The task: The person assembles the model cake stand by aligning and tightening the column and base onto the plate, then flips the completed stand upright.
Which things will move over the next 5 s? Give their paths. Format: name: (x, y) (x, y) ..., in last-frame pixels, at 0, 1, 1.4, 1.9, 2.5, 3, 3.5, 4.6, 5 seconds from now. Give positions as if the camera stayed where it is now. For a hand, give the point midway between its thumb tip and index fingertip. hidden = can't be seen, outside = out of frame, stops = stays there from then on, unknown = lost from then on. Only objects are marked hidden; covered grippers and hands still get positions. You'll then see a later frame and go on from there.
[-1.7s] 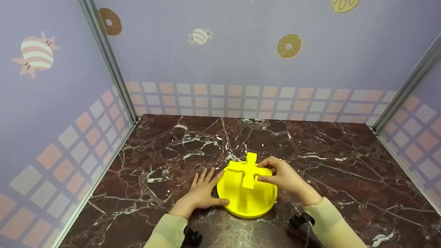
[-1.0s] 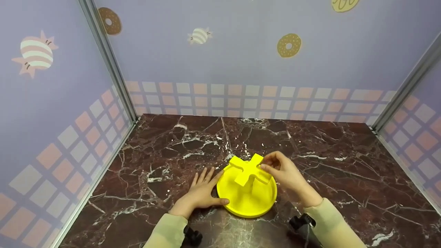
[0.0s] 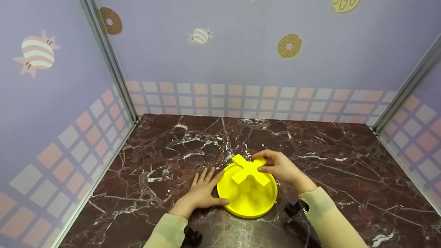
right hand: (252, 161) (252, 169) (252, 171) (254, 172) (254, 155) (253, 159) (255, 163) (256, 172) (256, 172)

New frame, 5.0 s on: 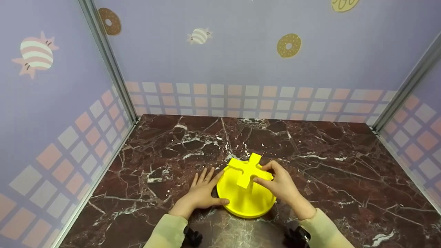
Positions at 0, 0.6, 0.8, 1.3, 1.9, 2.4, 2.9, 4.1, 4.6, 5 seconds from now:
yellow cross-shaped base: (249, 169) (249, 169) (249, 169) (249, 169) (249, 169) (249, 170) (249, 169) (250, 170) (251, 164) (252, 149)
yellow round plate with column: (247, 191) (247, 191) (247, 191) (247, 191) (247, 191) (247, 191) (247, 191) (247, 190) (247, 187) (248, 178)
right hand: (256, 172) (254, 171) (254, 171) (254, 172) (254, 172) (254, 172) (262, 171) (267, 189) (267, 187) (268, 178)

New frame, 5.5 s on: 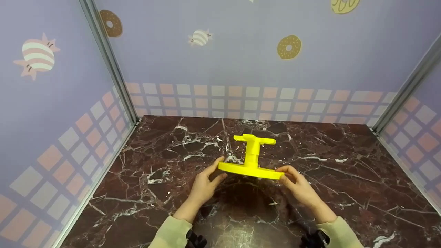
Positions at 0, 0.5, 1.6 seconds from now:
yellow cross-shaped base: (254, 140) (246, 140) (254, 183)
yellow round plate with column: (251, 171) (248, 166) (251, 156)
left hand: (223, 163) (218, 159) (220, 148)
right hand: (273, 172) (271, 169) (276, 148)

